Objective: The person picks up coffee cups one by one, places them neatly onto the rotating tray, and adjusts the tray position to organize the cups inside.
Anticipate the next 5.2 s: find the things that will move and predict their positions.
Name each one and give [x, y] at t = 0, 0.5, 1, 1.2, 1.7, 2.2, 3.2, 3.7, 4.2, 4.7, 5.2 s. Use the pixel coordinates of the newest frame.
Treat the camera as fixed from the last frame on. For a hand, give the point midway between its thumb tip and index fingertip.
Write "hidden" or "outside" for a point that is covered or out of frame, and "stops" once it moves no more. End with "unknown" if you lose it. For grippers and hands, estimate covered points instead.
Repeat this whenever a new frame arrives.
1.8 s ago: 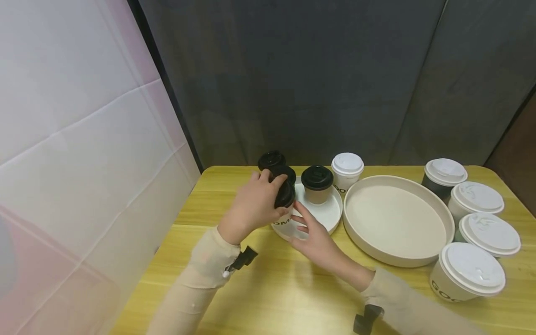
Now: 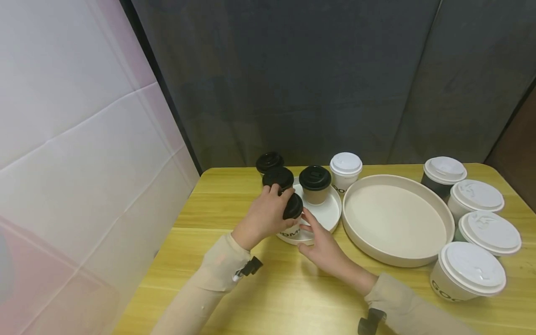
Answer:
white paper cup with black lid: [289, 215] [289, 215] [290, 216] [290, 216] [287, 215] [287, 215] [277, 205] [276, 200] stops
left hand: [283, 205] [283, 205] [284, 205] [284, 205] [311, 235] [315, 257] [295, 254] [285, 249] [283, 244] [272, 191] [266, 151]
right hand: [289, 223] [290, 223] [291, 223] [295, 222] [316, 227] [320, 239] [312, 242] [310, 245] [308, 244] [291, 225] [274, 175]

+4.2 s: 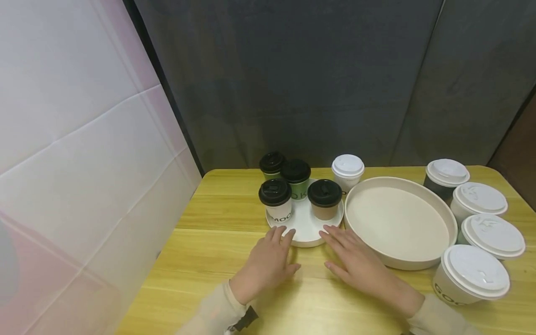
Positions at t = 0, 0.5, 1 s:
left hand: [284, 245] [274, 192] [268, 152]
right hand: [310, 245] [293, 226] [276, 176]

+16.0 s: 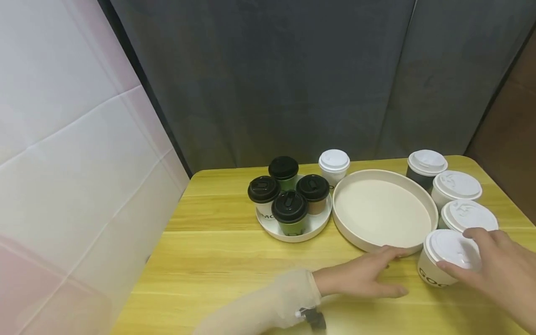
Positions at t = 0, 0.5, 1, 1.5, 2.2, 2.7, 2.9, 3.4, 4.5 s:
white paper cup with white lid: [448, 258] [447, 258] [446, 257] [447, 257] [442, 250] [431, 232] [423, 227] [405, 213] [369, 197]
left hand: [395, 267] [406, 273] [410, 274] [410, 271] [408, 264] [395, 251] [390, 246] [375, 231] [348, 215]
right hand: [436, 246] [437, 251] [435, 252] [438, 251] [433, 245] [418, 225] [410, 219] [391, 204] [355, 188]

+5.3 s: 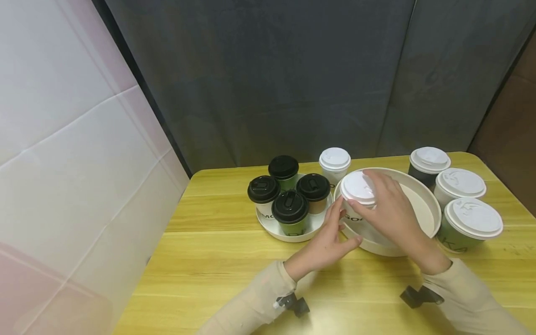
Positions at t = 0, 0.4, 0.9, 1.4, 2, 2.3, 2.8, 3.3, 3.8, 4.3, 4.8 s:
right hand: [345, 187] [342, 189] [341, 191] [340, 192] [339, 193] [338, 193] [338, 193] [345, 197] [365, 214] [378, 244] [386, 253]

